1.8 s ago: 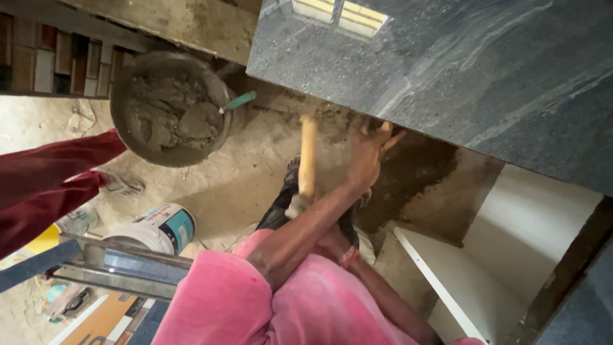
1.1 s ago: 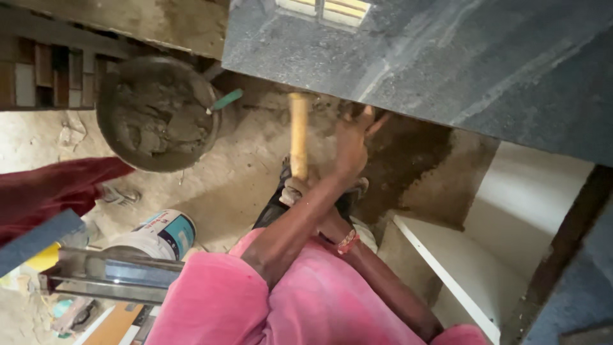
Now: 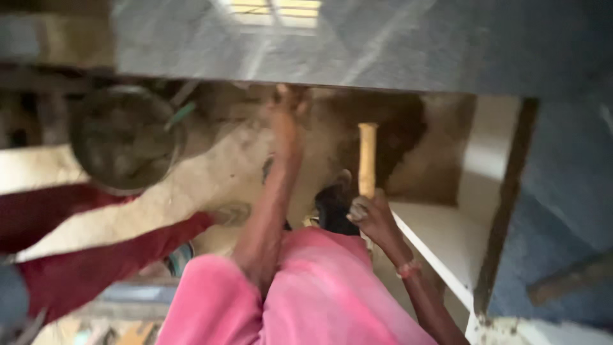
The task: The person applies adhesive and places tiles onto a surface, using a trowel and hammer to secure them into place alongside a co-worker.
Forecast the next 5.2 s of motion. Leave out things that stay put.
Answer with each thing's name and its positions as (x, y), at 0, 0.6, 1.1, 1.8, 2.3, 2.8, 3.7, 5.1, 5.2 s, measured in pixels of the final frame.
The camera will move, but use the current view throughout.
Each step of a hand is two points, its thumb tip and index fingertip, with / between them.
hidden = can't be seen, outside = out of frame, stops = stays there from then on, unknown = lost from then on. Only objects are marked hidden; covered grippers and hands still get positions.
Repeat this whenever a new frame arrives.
wooden-handled hammer: (366, 174) (357, 168) (360, 147) (362, 152) (366, 146) (384, 157) (373, 163) (273, 90) (306, 24)
left hand: (282, 89)/(276, 83) (288, 83)/(291, 77) (281, 86)/(285, 81) (283, 84)/(291, 79) (287, 87)/(287, 78) (285, 85)/(294, 75) (278, 85)/(286, 82) (292, 91)/(291, 80) (289, 85)/(290, 78)
right hand: (350, 212)/(359, 205) (348, 207)/(349, 203) (351, 187)/(352, 182) (351, 195)/(354, 188) (355, 185)/(358, 175) (369, 193)/(373, 189) (361, 210)/(363, 201) (291, 149)/(289, 130) (305, 106)/(308, 83)

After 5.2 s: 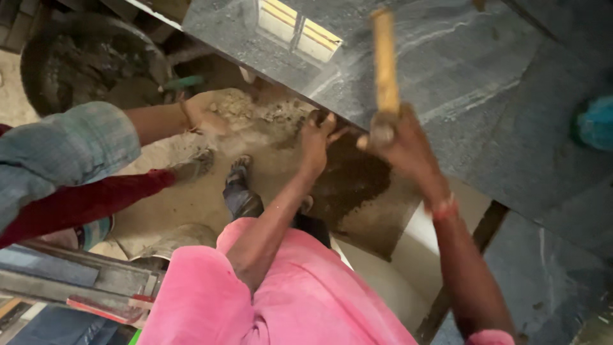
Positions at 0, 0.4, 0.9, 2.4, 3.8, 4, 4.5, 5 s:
wooden-handled hammer: (386, 81) (422, 46) (429, 36) (420, 63) stops
left hand: (332, 117)/(332, 109) (333, 113)/(333, 113) (335, 114)/(334, 111) (326, 118)/(325, 110) (328, 124)/(336, 116) (321, 116)/(326, 106) (323, 123)/(333, 120) (328, 134)/(334, 122)
right hand: (360, 148)/(370, 130) (388, 101)/(406, 77) (386, 99)/(401, 71) (397, 148)/(405, 130) (402, 174)/(391, 164) (396, 169)/(391, 159) (396, 160)/(396, 154) (406, 159)/(406, 145)

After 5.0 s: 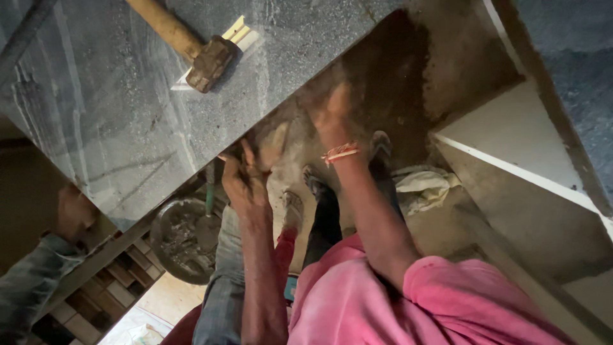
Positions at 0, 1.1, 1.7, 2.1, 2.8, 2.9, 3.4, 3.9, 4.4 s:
left hand: (244, 162)/(241, 145) (238, 161)/(246, 157) (237, 161)/(239, 143) (234, 160)/(243, 150) (227, 156)/(234, 154) (237, 164)/(243, 160) (228, 155)/(232, 170) (240, 165)/(237, 159) (219, 178)/(227, 163)
right hand: (336, 61)/(317, 56) (313, 92)/(314, 84) (354, 69)/(327, 67) (375, 52)/(344, 47) (391, 51)/(372, 41) (386, 51)/(374, 35) (298, 115)/(307, 93) (247, 157)/(245, 141) (221, 174)/(213, 169)

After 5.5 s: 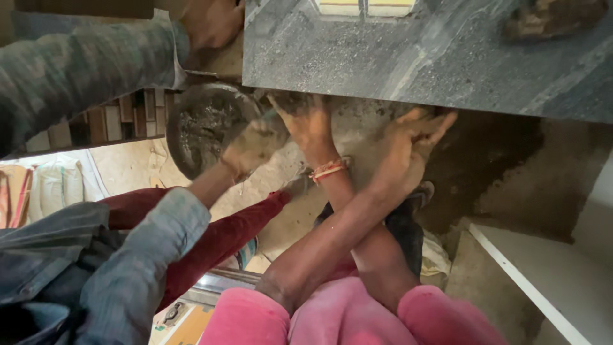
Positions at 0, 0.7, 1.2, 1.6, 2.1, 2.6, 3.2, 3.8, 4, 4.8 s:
left hand: (423, 145)/(446, 133) (413, 142)/(424, 122) (445, 140)/(447, 140) (460, 138)/(460, 113) (460, 129)/(456, 115) (419, 105)/(435, 101) (417, 106)/(426, 102) (480, 143)/(463, 121) (468, 130)/(458, 114) (419, 105)/(432, 105)
right hand: (314, 83)/(299, 72) (421, 134)/(409, 124) (508, 263)/(501, 251) outside (562, 301)/(559, 289) (604, 255)/(590, 253) (575, 238)/(567, 233) outside outside/(607, 124) (582, 117)/outside

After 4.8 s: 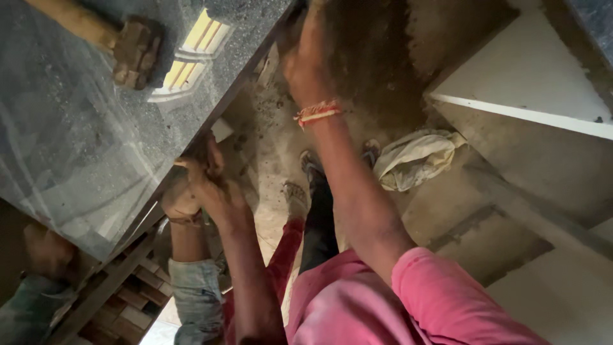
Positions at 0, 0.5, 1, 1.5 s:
left hand: (183, 159)/(205, 138) (190, 161)/(197, 149) (183, 162)/(199, 157) (186, 201)/(186, 194)
right hand: (279, 30)/outside (269, 65)/(295, 27) (253, 116)/(257, 87) (217, 155)/(211, 136)

